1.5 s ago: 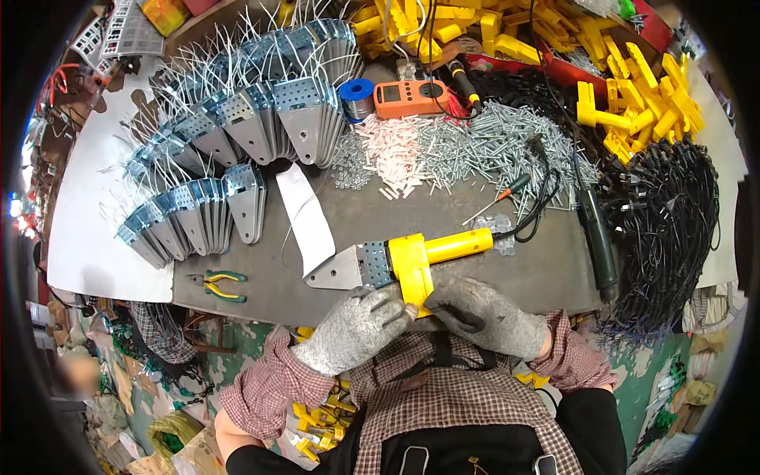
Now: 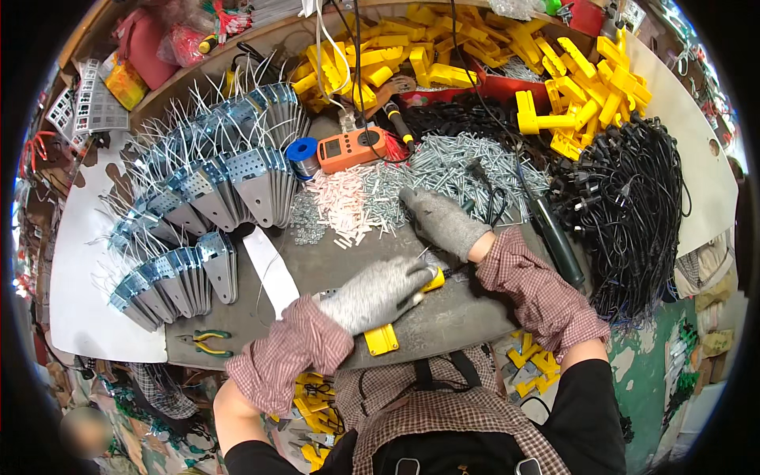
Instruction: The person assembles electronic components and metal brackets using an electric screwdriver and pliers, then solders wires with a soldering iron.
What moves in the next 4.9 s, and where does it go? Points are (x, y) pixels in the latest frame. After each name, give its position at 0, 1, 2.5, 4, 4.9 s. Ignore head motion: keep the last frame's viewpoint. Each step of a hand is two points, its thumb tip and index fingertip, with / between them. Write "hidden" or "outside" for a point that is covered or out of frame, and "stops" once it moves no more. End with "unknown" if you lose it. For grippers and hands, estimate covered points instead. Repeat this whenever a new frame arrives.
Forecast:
yellow heating tool with metal plate and black cord: (378, 330) (377, 309) (370, 301) (378, 322) (382, 298)
dark green electric screwdriver: (556, 240) (556, 240) (544, 219) (560, 242) (511, 212)
left hand: (423, 299)/(431, 274) (410, 261)/(421, 249) (439, 202)/(438, 189) (400, 287)/(413, 263) (432, 298)/(432, 263)
right hand: (418, 215)/(409, 201) (437, 293)/(427, 272) (516, 225)/(513, 222) (407, 326)/(391, 311) (513, 243)/(467, 212)

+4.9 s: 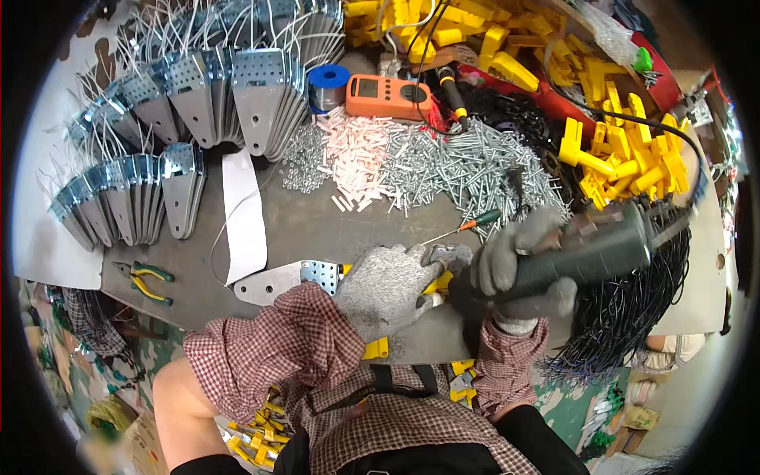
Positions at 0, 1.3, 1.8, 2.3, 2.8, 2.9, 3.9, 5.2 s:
yellow heating tool with metal plate and black cord: (362, 280) (384, 291) (392, 289) (384, 277) (408, 294) (397, 296) (387, 318) (382, 305)
dark green electric screwdriver: (570, 252) (566, 348) (476, 413) (511, 374) (610, 326) (548, 263) (402, 245) (513, 276)
left hand: (426, 302)/(436, 262) (423, 291)/(437, 239) (433, 304)/(428, 276) (417, 288)/(421, 261) (420, 310)/(410, 259) (399, 317)/(385, 266) (355, 273)/(352, 234) (343, 323)/(336, 296)
right hand: (582, 295)/(532, 234) (520, 292)/(536, 288) (403, 449)/(368, 411) (450, 409)/(416, 397) (578, 390)/(516, 319) (554, 320)/(499, 221) (409, 293)/(379, 221) (571, 262)/(558, 242)

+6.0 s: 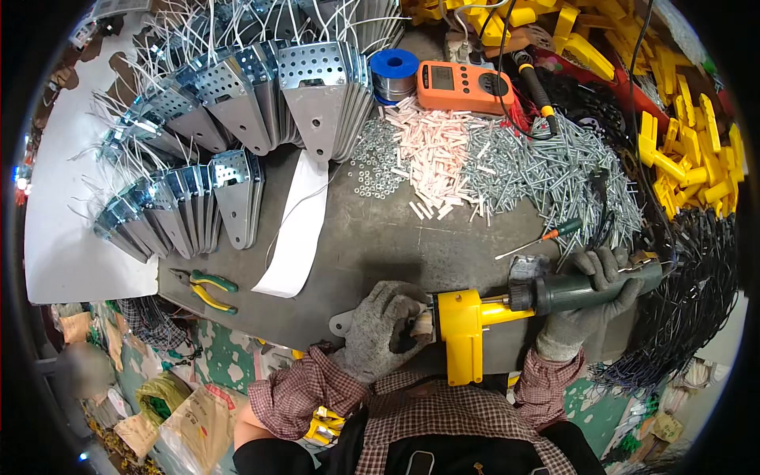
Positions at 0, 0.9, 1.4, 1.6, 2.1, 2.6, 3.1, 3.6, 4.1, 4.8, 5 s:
yellow heating tool with metal plate and black cord: (458, 317) (458, 312) (459, 313) (459, 313) (454, 311) (463, 337) (463, 337) (463, 337) (463, 337) (447, 320) (441, 317)
dark green electric screwdriver: (582, 290) (580, 288) (581, 288) (582, 289) (581, 286) (612, 314) (616, 333) (604, 335) (599, 332) (574, 332) (587, 323)
left hand: (427, 335)/(418, 308) (419, 319)/(424, 300) (420, 321)/(429, 301) (420, 320)/(426, 305) (424, 321)/(434, 306) (343, 261)/(336, 239) (353, 193)/(346, 182) (351, 216)/(358, 195) (363, 208)/(358, 195) (417, 347)/(408, 330) (397, 340)/(394, 327)
right hand: (640, 281)/(626, 263) (640, 288)/(631, 250) (640, 289)/(624, 265) (641, 288)/(623, 265) (643, 290)/(626, 268) (645, 295)/(640, 265) (638, 308)/(631, 277) (630, 303)/(620, 274) (629, 302)/(619, 271) (630, 315)/(614, 298) (611, 309)/(592, 294)

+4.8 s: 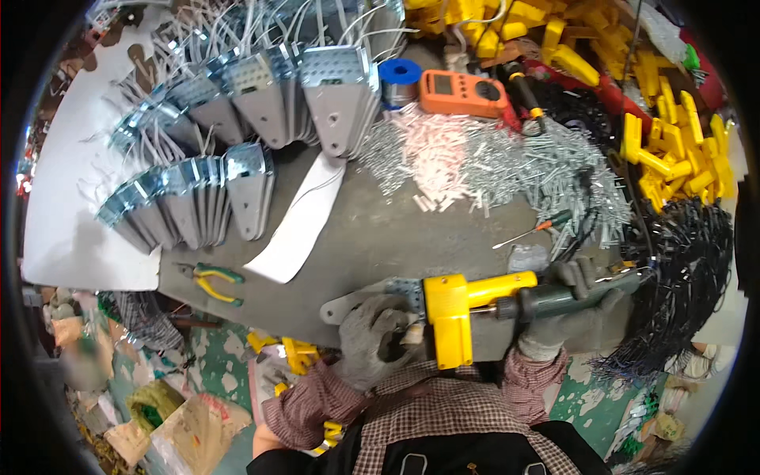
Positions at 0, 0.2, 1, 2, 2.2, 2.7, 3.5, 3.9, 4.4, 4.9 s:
yellow heating tool with metal plate and black cord: (444, 299) (439, 297) (437, 315) (415, 259) (415, 259) (412, 259) (420, 275) (420, 275) (411, 267) (426, 250)
dark green electric screwdriver: (564, 297) (557, 293) (617, 258) hidden hidden (616, 299) (616, 299) (616, 299) (616, 299) hidden
white sheet of green round stickers: (302, 222) (302, 222) (302, 222) (305, 210) (302, 217) (310, 244) (295, 258) (317, 254) (273, 241) (273, 241)
left hand: (415, 336)/(406, 318) (396, 330)/(393, 316) (400, 344)/(394, 296) (301, 257)/(289, 240) (304, 266)/(292, 246) (297, 302)/(292, 267) (293, 306)/(286, 269) (321, 282)/(316, 253) (350, 323)/(362, 292) (470, 266)/(474, 218)
right hand: (618, 290)/(599, 274) (598, 287)/(578, 273) (615, 280)/(633, 258) (470, 83)/(467, 78) (433, 111)/(424, 93) (383, 312)/(378, 289) (324, 317)/(331, 289) (344, 279)/(329, 252) (409, 216)/(413, 205) (485, 89)/(467, 82)

